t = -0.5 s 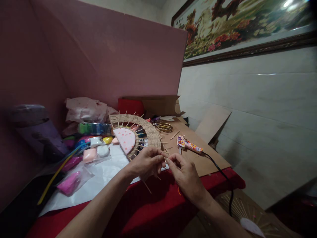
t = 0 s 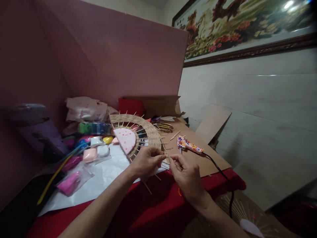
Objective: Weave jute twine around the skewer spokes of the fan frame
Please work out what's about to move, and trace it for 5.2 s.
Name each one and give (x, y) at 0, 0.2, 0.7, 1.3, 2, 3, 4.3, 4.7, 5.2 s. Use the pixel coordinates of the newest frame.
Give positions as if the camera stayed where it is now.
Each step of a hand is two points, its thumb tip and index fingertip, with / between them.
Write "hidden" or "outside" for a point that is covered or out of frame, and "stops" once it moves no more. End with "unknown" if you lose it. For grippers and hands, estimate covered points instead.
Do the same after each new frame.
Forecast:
short piece of jute twine: (167, 157) (167, 157) (167, 159) (173, 172) (175, 168) (165, 173) stops
left hand: (167, 156)/(164, 162) (168, 157)/(167, 165) (167, 162)/(167, 167) (165, 162)/(166, 168) (176, 175)/(174, 177) (149, 146)/(153, 148) (168, 161)/(161, 169) (155, 145)/(157, 145) (151, 149)/(155, 150)
right hand: (171, 160)/(168, 161) (170, 161)/(166, 160) (170, 161)/(167, 167) (173, 168)/(172, 173) (175, 159)/(174, 163) (154, 145)/(154, 150) (160, 140)/(160, 145) (158, 143)/(160, 148) (157, 146)/(159, 151)

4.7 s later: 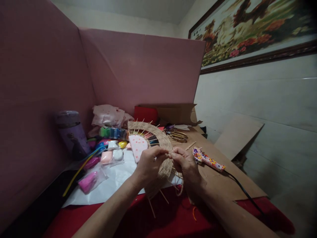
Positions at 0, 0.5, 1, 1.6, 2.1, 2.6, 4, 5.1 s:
short piece of jute twine: (179, 188) (179, 188) (178, 186) (176, 188) (175, 192) (176, 192) (173, 194) (161, 163)
left hand: (167, 155)/(169, 154) (164, 158)/(167, 160) (163, 155)/(166, 158) (160, 154)/(163, 155) (156, 158)/(161, 157) (162, 157)/(165, 156) (142, 152)/(144, 155) (157, 163)/(162, 164)
right hand: (171, 153)/(172, 159) (169, 156)/(171, 161) (168, 154)/(171, 160) (169, 160)/(170, 164) (167, 164)/(167, 170) (167, 165)/(166, 169) (167, 164)/(164, 169) (163, 165)/(159, 166)

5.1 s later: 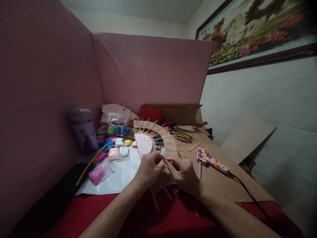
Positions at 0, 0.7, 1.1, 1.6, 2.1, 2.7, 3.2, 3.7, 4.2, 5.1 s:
short piece of jute twine: (165, 161) (165, 158) (164, 156) (164, 154) (160, 148) (161, 157) stops
left hand: (162, 161)/(166, 162) (160, 158)/(163, 159) (159, 155)/(161, 156) (158, 153)/(161, 153) (152, 142)/(154, 148) (159, 156)/(162, 157) (150, 151)/(154, 150) (159, 160)/(164, 161) (161, 155)/(164, 154) (163, 151)/(162, 156)
right hand: (167, 163)/(164, 163) (167, 161)/(162, 164) (165, 159)/(160, 160) (165, 157)/(160, 159) (161, 148)/(161, 152) (164, 161)/(158, 160) (166, 161)/(162, 163) (165, 161)/(162, 163) (166, 156)/(167, 161) (166, 157)/(166, 162)

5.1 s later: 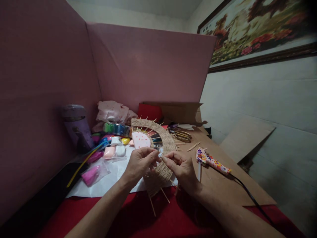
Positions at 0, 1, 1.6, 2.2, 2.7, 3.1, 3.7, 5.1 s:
short piece of jute twine: (162, 159) (176, 186) (177, 188) stops
left hand: (161, 152)/(160, 157) (162, 160)/(161, 160) (163, 160)/(161, 160) (164, 159)/(160, 161) (163, 160)/(161, 161) (163, 157)/(162, 159) (164, 157)/(162, 158) (167, 162)/(161, 173)
right hand: (164, 158)/(164, 164) (161, 161)/(162, 165) (161, 159)/(163, 164) (161, 160)/(163, 165) (161, 159)/(163, 164) (163, 157)/(166, 162) (165, 156)/(168, 160) (166, 154)/(168, 158)

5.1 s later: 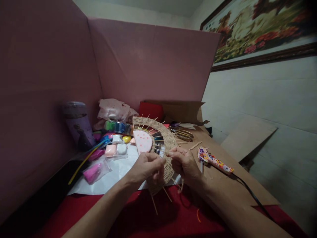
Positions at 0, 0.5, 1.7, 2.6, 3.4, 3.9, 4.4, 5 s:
left hand: (169, 161)/(163, 172) (166, 157)/(165, 163) (163, 153)/(163, 158) (164, 157)/(165, 160) (146, 148)/(147, 150) (168, 160)/(163, 167) (167, 158)/(165, 157) (162, 158)/(163, 161)
right hand: (169, 153)/(170, 157) (166, 157)/(169, 162) (169, 152)/(170, 161) (165, 154)/(166, 163) (165, 161)/(169, 167) (166, 158)/(168, 165) (166, 158)/(165, 165) (166, 157)/(163, 163)

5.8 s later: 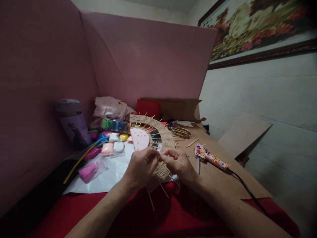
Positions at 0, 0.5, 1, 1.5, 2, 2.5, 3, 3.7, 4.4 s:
short piece of jute twine: (177, 186) (177, 187) (177, 186) (171, 187) (170, 191) (168, 192) stops
left hand: (159, 157)/(160, 157) (153, 147)/(153, 154) (163, 154)/(163, 156) (159, 148)/(158, 154) (163, 156)/(160, 156) (165, 155)/(160, 155) (164, 155)/(160, 157) (164, 158)/(161, 161) (162, 154)/(157, 156)
right hand: (160, 154)/(161, 160) (164, 153)/(162, 159) (165, 153)/(163, 156) (164, 155)/(161, 164) (163, 157)/(162, 157) (162, 155)/(161, 156) (162, 155)/(161, 158) (169, 146)/(168, 148) (161, 156)/(162, 156)

